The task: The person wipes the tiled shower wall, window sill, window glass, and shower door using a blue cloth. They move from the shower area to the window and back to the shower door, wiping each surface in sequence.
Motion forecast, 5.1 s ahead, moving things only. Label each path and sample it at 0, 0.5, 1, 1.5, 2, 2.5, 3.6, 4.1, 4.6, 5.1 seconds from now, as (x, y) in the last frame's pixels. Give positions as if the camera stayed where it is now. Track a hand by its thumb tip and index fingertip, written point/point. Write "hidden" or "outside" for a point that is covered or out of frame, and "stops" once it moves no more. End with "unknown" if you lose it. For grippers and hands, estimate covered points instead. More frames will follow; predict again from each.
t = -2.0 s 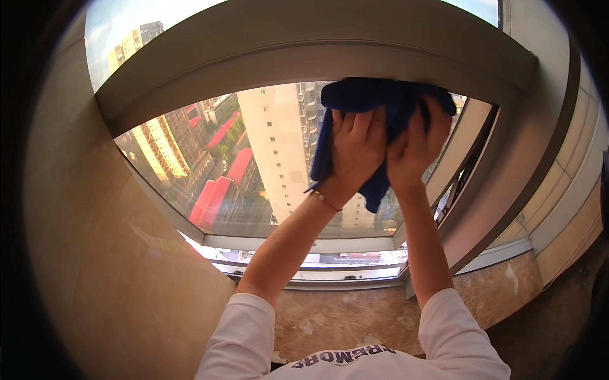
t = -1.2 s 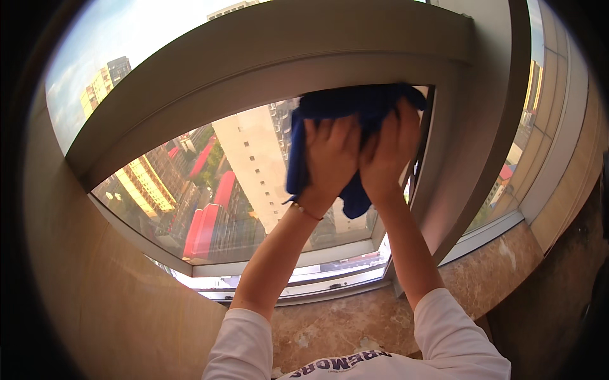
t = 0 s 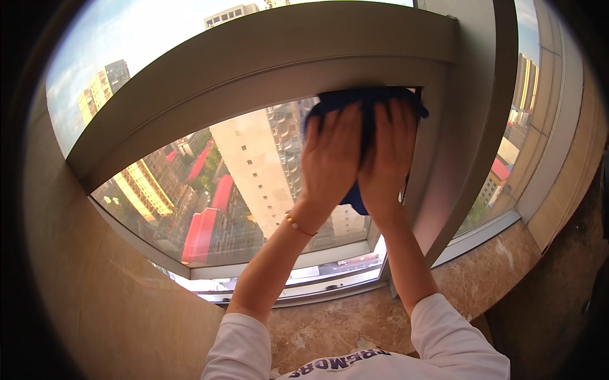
blue cloth: (366, 133) (346, 137) (226, 161) (171, 176) (141, 192) (174, 176) (290, 346) (263, 347) (223, 354) (203, 361)
left hand: (354, 139)/(353, 113) (328, 143)/(319, 116) (209, 161)/(197, 149) (156, 173)/(146, 168) (128, 185)/(116, 182) (182, 160)/(155, 148) (293, 349)/(280, 339) (271, 348)/(250, 346) (251, 362)/(222, 363) (216, 374)/(199, 370)
right hand: (372, 134)/(381, 104) (378, 127)/(395, 102) (245, 148)/(240, 132) (181, 166)/(169, 148) (146, 193)/(128, 175) (193, 161)/(186, 146) (304, 347)/(295, 334) (256, 333)/(247, 324) (224, 340)/(219, 336) (203, 356)/(190, 337)

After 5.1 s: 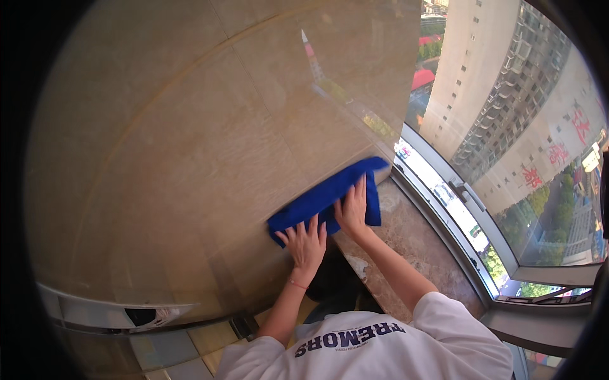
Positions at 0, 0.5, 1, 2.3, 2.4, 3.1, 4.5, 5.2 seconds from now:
blue cloth: (328, 199) (329, 88) (335, 119) (271, 237) (269, 237) (263, 247) (117, 247) (87, 279)
left hand: (323, 220)/(314, 203) (332, 113)/(323, 81) (343, 141)/(330, 115) (270, 239)/(260, 239) (270, 242)/(260, 241) (265, 253)/(258, 251) (109, 233)/(83, 226) (80, 270)/(60, 270)
right hand: (331, 193)/(345, 169) (335, 69)/(376, 33) (351, 104)/(383, 74) (280, 234)/(275, 220) (280, 236)/(275, 221) (280, 247)/(265, 239) (110, 230)/(84, 214) (89, 266)/(69, 261)

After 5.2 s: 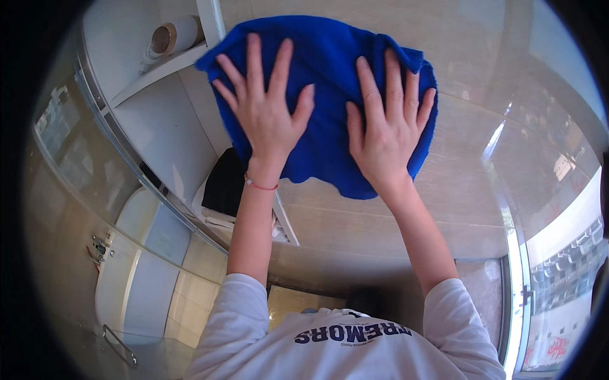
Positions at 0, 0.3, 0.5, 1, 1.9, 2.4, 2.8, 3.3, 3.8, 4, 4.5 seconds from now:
blue cloth: (325, 103) (322, 206) (329, 242) (389, 210) (463, 238) (500, 230) (483, 252) (553, 187) (537, 197) (567, 154) (517, 161)
left hand: (307, 83)/(289, 43) (321, 205)/(308, 193) (324, 245)/(320, 244) (377, 215)/(375, 201) (454, 239)/(467, 231) (488, 237)/(501, 226) (477, 256)/(491, 250) (546, 198)/(557, 177) (526, 211)/(534, 193) (567, 153)/(578, 132) (504, 175)/(497, 154)
right hand: (358, 101)/(362, 63) (330, 214)/(322, 198) (345, 253)/(338, 238) (407, 212)/(427, 197) (478, 236)/(495, 236) (513, 226)/(528, 223) (497, 250)/(504, 253) (566, 176)/(580, 176) (547, 190)/(562, 190) (584, 139)/(595, 137) (518, 156)/(533, 130)

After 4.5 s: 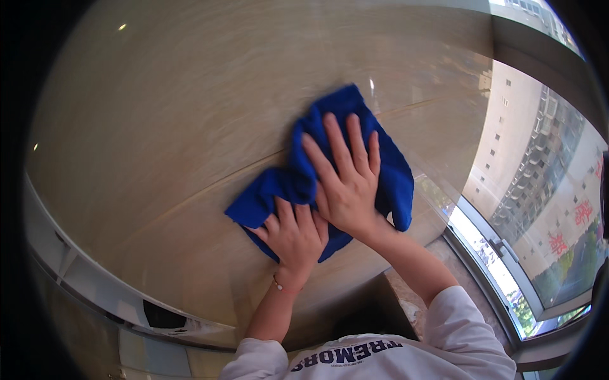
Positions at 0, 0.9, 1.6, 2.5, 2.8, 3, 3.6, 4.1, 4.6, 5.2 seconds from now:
blue cloth: (319, 180) (194, 263) (191, 293) (262, 302) (283, 304) (265, 277) (312, 296) (335, 285) (298, 311) (265, 307)
left hand: (317, 203)/(297, 186) (195, 263)/(168, 255) (189, 290)/(179, 281) (264, 301)/(252, 294) (276, 313)/(272, 304) (265, 280)/(251, 266) (304, 305)/(302, 294) (325, 293)/(325, 277) (284, 320)/(293, 309) (255, 306)/(228, 303)
right hand: (314, 174)/(302, 134) (189, 273)/(173, 258) (188, 300)/(171, 290) (274, 300)/(276, 287) (298, 307)/(304, 291) (275, 267)/(286, 246) (323, 300)/(329, 284) (351, 267)/(365, 250) (309, 308)/(329, 300) (276, 314)/(263, 302)

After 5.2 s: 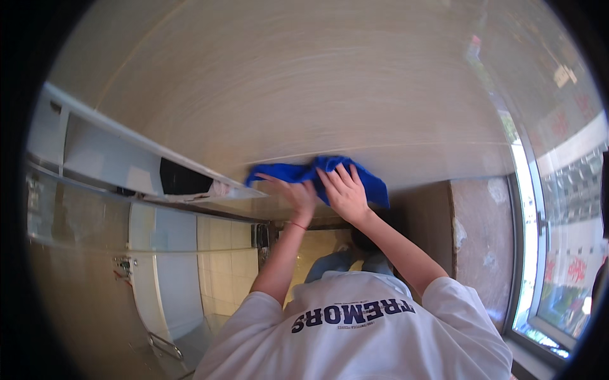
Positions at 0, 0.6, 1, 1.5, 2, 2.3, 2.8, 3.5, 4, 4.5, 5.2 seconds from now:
blue cloth: (319, 178) (241, 138) (307, 184) (329, 153) (310, 156) (275, 148) (227, 224) (117, 249) (62, 224) (96, 233) (93, 223)
left hand: (303, 174)/(271, 165) (237, 131)/(208, 124) (310, 188)/(292, 179) (337, 152)/(314, 129) (314, 160)/(297, 143) (281, 142)/(259, 127) (243, 231)/(224, 219) (126, 250)/(109, 257) (53, 222)/(41, 224) (94, 232)/(82, 232) (91, 217)/(80, 211)
right hand: (329, 189)/(320, 170) (270, 142)/(245, 120) (329, 192)/(313, 179) (351, 157)/(337, 141) (322, 168)/(313, 149) (286, 154)/(271, 140) (241, 225)/(222, 221) (120, 238)/(103, 221) (50, 214)/(40, 207) (94, 229)/(81, 224) (90, 212)/(84, 202)

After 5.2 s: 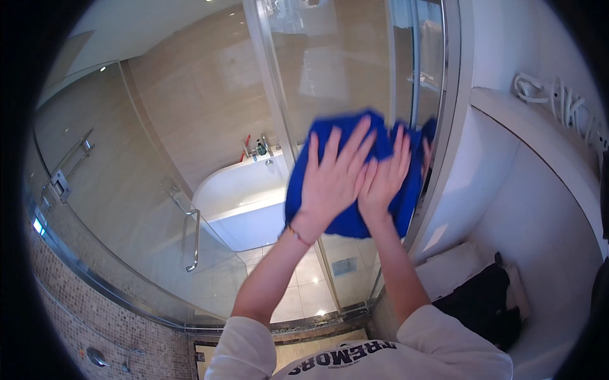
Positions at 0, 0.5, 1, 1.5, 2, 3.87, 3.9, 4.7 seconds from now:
blue cloth: (357, 173) (344, 181) (359, 216) (392, 209) (388, 199) (349, 213) (351, 221) (356, 245)
left hand: (367, 166)/(369, 136) (341, 167)/(319, 137) (368, 214)/(362, 194) (389, 215)/(391, 202) (383, 195)/(381, 168) (339, 225)/(323, 207) (340, 230)/(325, 213) (344, 260)/(345, 245)
right hand: (371, 160)/(382, 138) (354, 162)/(356, 133) (385, 216)/(382, 200) (391, 216)/(415, 198) (398, 197)/(412, 172) (354, 204)/(361, 181) (355, 211)/(362, 188) (364, 237)/(384, 222)

